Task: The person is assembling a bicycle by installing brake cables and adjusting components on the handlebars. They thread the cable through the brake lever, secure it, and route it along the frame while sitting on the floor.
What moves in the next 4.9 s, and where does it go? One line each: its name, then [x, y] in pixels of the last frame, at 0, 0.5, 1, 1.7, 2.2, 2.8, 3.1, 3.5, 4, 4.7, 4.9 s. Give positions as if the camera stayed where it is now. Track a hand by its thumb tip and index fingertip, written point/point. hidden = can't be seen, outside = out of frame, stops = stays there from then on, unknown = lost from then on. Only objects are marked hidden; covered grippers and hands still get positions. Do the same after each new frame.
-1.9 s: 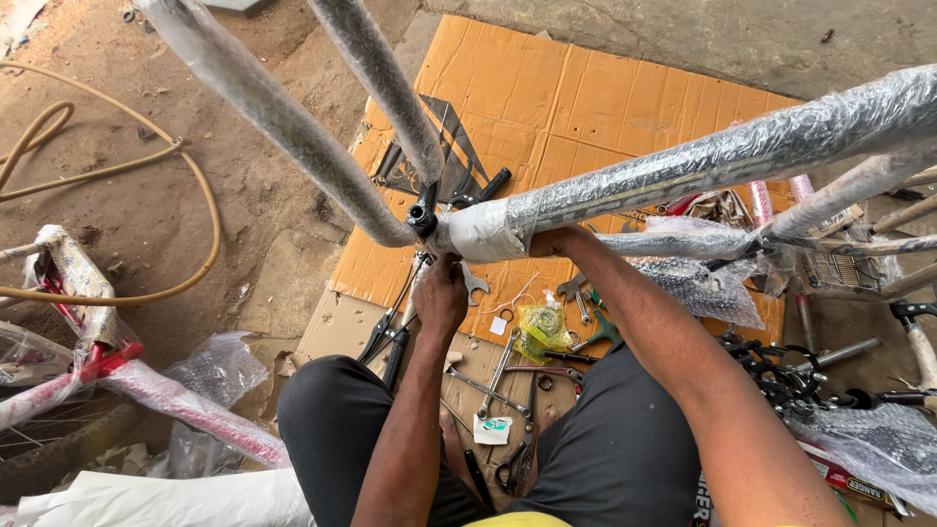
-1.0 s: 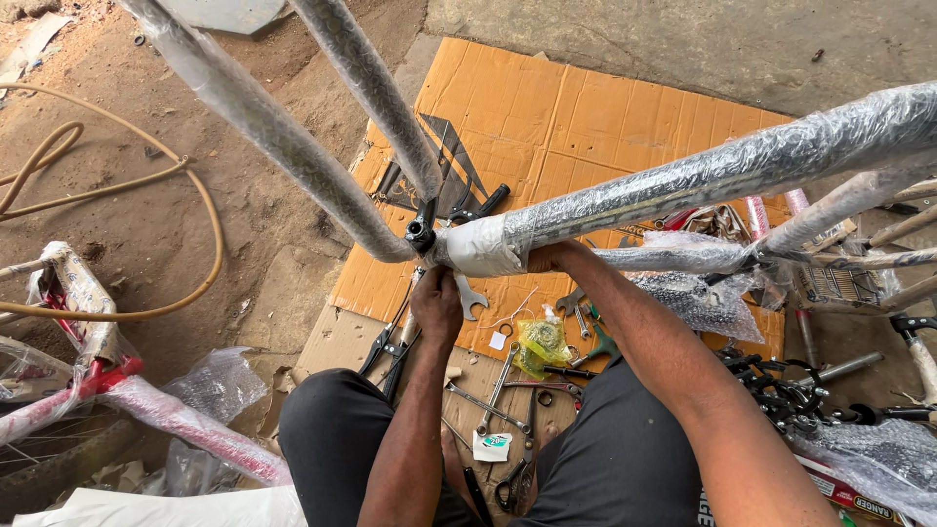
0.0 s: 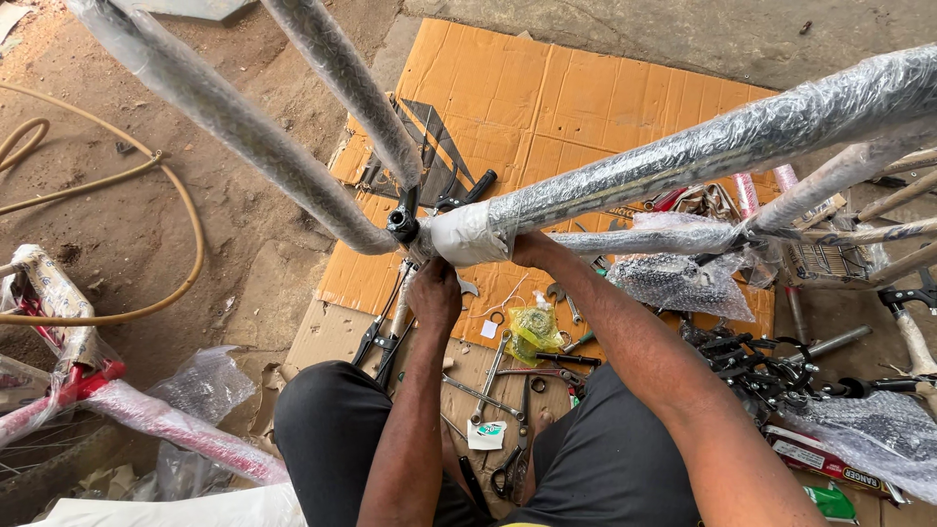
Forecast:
black brake cable: [395, 293] [389, 298] [389, 297] [384, 300] [391, 297] [377, 310] [432, 267] [533, 233] [582, 240] [556, 249] [553, 254]
left hand: [448, 263]/[449, 265] [451, 265]/[453, 261] [456, 267]/[460, 259] [454, 269]/[449, 266] [452, 274]/[455, 266] [451, 257]/[451, 255] [427, 275]/[423, 269] [447, 261]/[438, 262] [532, 296]/[502, 294] [644, 242]/[638, 242] [642, 247]/[636, 245]
right hand: [490, 245]/[484, 229] [485, 252]/[482, 234] [476, 249]/[470, 225] [478, 240]/[477, 214] [493, 239]/[495, 210] [512, 236]/[520, 228] [522, 230]/[530, 238] [573, 226]/[580, 229] [716, 243]/[717, 245] [679, 248]/[680, 245] [674, 251]/[677, 238]

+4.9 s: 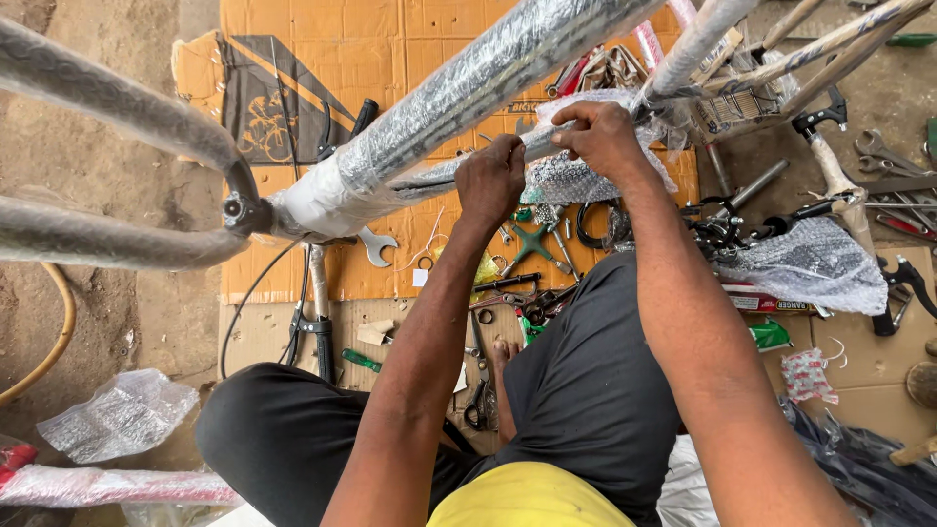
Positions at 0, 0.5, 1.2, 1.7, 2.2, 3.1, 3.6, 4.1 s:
black brake cable: [436, 183] [440, 186] [448, 181] [454, 178] [450, 196] [533, 133] [607, 105] [586, 87]
left hand: [522, 147]/[517, 147] [528, 148]/[525, 153] [527, 136]/[521, 140] [543, 143]/[537, 146] [524, 157]/[518, 175] [509, 161]/[511, 149] [524, 169]/[511, 175] [509, 169]/[510, 156]
right hand: [557, 141]/[558, 126] [554, 146]/[554, 130] [558, 143]/[565, 122] [557, 124]/[567, 128] [590, 89]/[592, 96] [677, 60]/[680, 75] [881, 82]/[867, 94] [868, 100]/[856, 106]

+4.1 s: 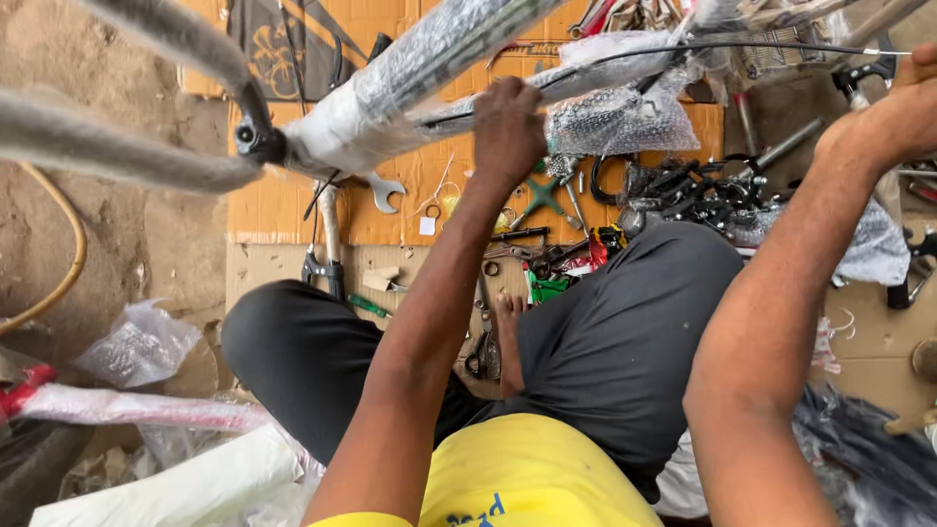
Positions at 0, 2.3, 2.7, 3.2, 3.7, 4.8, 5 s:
black brake cable: [630, 56] [607, 94] stops
clear plastic bag of bicycle parts: hidden hidden outside outside outside [817, 349] [505, 452]
left hand: [541, 137]/[543, 123] [412, 207]/[402, 199] [890, 405]/[865, 387] [755, 439]/[752, 428] [749, 446]/[749, 428] [754, 351]/[726, 122] [491, 241]/[493, 195]
right hand: outside/[924, 94] [859, 104]/[904, 89] [877, 414]/[898, 408] [748, 479]/[763, 481] [793, 430]/[792, 436] outside/[881, 202] [623, 234]/[577, 218]

